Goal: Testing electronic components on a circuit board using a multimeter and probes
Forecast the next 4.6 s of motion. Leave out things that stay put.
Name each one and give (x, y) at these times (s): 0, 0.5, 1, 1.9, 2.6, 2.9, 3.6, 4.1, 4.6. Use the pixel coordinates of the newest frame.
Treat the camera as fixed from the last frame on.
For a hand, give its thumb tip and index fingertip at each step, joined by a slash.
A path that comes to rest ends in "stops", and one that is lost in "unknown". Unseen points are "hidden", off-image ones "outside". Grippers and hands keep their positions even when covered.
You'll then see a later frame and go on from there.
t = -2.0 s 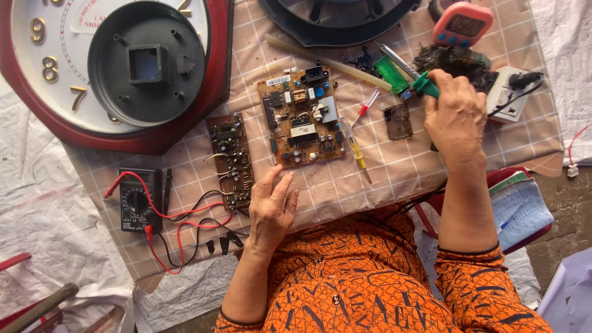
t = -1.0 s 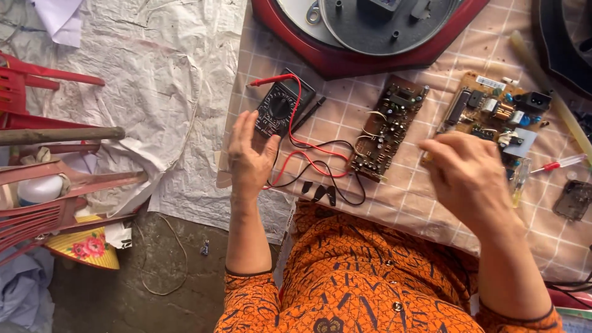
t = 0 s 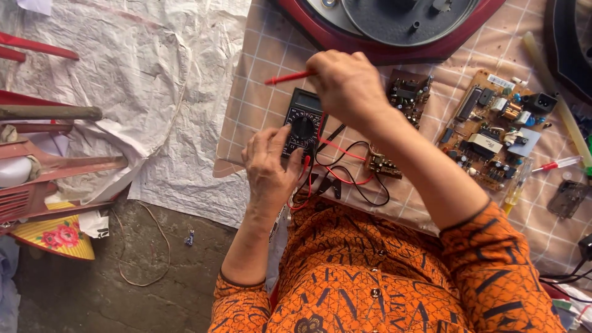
red test probe: (290, 77) (580, 209) outside (554, 172) outside (584, 196) outside (563, 184) (564, 193)
black test probe: (333, 135) (350, 121) (296, 155) (311, 124) (456, 167) (474, 165) (454, 160) (457, 157) (461, 158)
yellow and clear tester screwdriver: (516, 187) (516, 187) (516, 187) (516, 187) (516, 187) (516, 187) (516, 187) (578, 183) (588, 182)
left hand: (302, 148)/(288, 126) (347, 127)/(340, 121) (311, 151)/(306, 138) (316, 124)/(316, 115) (450, 174)/(456, 158) (470, 170)/(477, 160) (457, 163)/(459, 158) (455, 160)/(461, 157) (461, 161)/(464, 157)
right hand: (306, 76)/(311, 73) outside (566, 250)/(577, 238) (536, 206)/(540, 211) outside outside outside outside/(576, 203) outside/(586, 207)

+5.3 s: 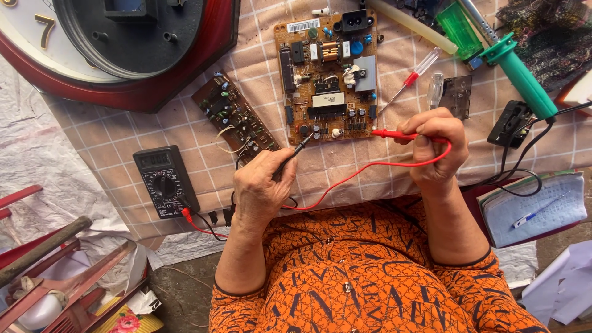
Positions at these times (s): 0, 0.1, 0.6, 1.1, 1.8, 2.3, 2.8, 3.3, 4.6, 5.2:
red test probe: (396, 135) (393, 139) (383, 137) (388, 136) (389, 133) (397, 126) (389, 124) (413, 124) (378, 121) (373, 123)
black test probe: (294, 154) (295, 153) (294, 153) (291, 150) (291, 146) (291, 147) (293, 145) (292, 150) (276, 142) (290, 136)
left hand: (295, 156)/(295, 152) (296, 157)/(295, 152) (295, 155)/(296, 152) (291, 153)/(292, 149) (289, 148)/(289, 147) (289, 149)/(291, 148) (289, 148)/(291, 147) (287, 154)/(293, 145) (283, 142)/(281, 136) (297, 133)/(297, 126)
right hand: (418, 135)/(418, 135) (416, 141)/(416, 140) (396, 141)/(400, 141) (399, 138)/(409, 126) (402, 138)/(407, 127) (423, 133)/(427, 123) (403, 130)/(406, 121) (415, 128)/(416, 119) (400, 136)/(400, 125) (394, 136)/(397, 128)

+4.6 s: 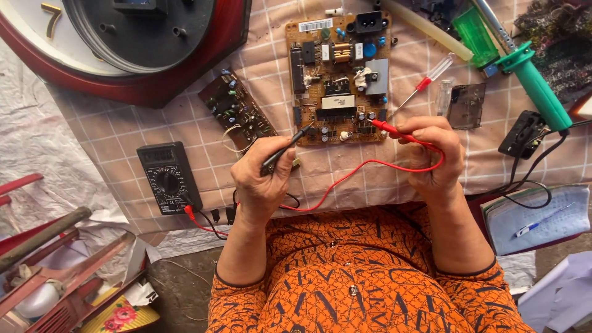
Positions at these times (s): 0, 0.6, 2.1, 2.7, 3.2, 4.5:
red test probe: (391, 130) (386, 132) (384, 141) (385, 142) (384, 142) (394, 140)
black test probe: (286, 148) (300, 142) (290, 154) (287, 136) (290, 144) (290, 152)
left hand: (293, 149)/(292, 142) (308, 140)/(307, 132) (294, 154)/(294, 148) (289, 134)/(285, 132) (296, 146)/(292, 141) (294, 155)/(291, 151)
right hand: (414, 148)/(414, 135) (407, 147)/(410, 139) (399, 148)/(401, 140) (401, 150)/(404, 142) (398, 151)/(402, 143) (413, 149)/(417, 144)

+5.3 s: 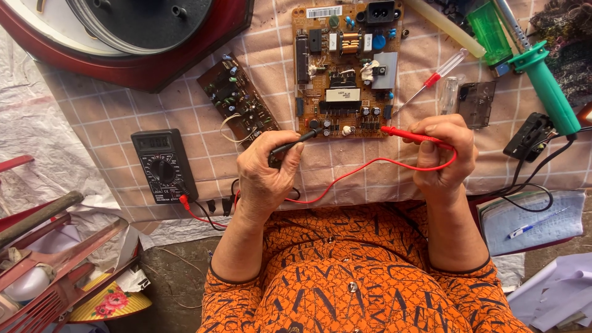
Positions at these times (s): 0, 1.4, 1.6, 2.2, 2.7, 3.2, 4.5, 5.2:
red test probe: (405, 134) (374, 136) (373, 138) (386, 130) stops
left hand: (301, 143)/(297, 139) (300, 143)/(295, 140) (300, 145)/(294, 140) (302, 142)/(298, 138) (303, 140)/(303, 137) (301, 139)/(297, 134) (285, 144)/(291, 139) (291, 152)/(294, 143)
right hand: (426, 138)/(428, 136) (370, 168)/(358, 166) (370, 169)/(357, 168) (394, 156)/(387, 156) stops

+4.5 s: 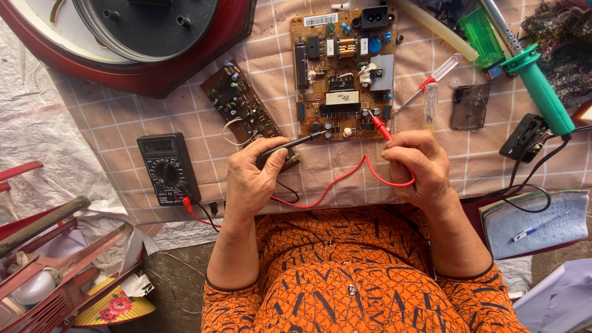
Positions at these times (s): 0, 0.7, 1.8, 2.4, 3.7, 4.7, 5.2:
red test probe: (382, 129) (383, 129) (386, 133) (380, 132) (385, 135) (399, 143) (386, 142)
black test probe: (294, 143) (298, 148) (286, 139) (284, 144) (302, 152) (301, 151) (296, 156)
yellow and clear tester screwdriver: (430, 112) (430, 112) (430, 112) (430, 112) (430, 112) (443, 114) (443, 111)
left hand: (285, 147)/(291, 142) (291, 155)/(294, 146) (279, 148)/(280, 138) (278, 152)/(280, 143) (298, 168)/(301, 153) (298, 167)/(302, 155) (293, 170)/(292, 163)
right hand: (391, 155)/(385, 158) (391, 155)/(385, 158) (396, 159)/(390, 164) (399, 160)/(390, 157) (404, 164)/(397, 159) (420, 172)/(417, 161) (399, 174)/(398, 164)

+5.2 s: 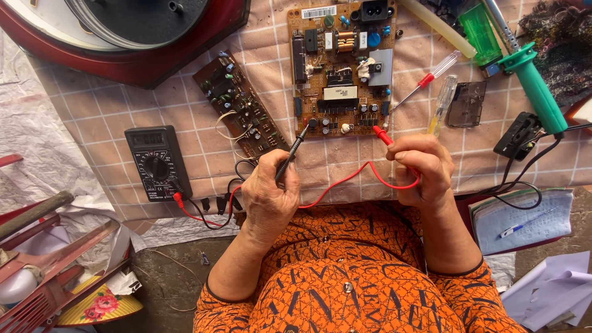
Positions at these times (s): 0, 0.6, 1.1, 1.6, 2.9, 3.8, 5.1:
red test probe: (384, 137) (384, 136) (383, 136) (384, 137) (385, 136) (385, 136) (429, 36)
black test probe: (292, 151) (294, 151) (296, 149) (279, 151) (290, 143) (292, 149) (301, 56)
left hand: (289, 165)/(288, 158) (291, 163)/(290, 160) (296, 165)/(294, 164) (278, 151)/(277, 151) (287, 147)/(289, 151) (302, 151)/(300, 149) (289, 69)/(292, 59)
right hand: (397, 169)/(396, 159) (400, 164)/(396, 159) (399, 160)/(397, 159) (401, 159)/(400, 156) (403, 162)/(401, 154) (404, 162)/(402, 152) (471, 18)/(464, 23)

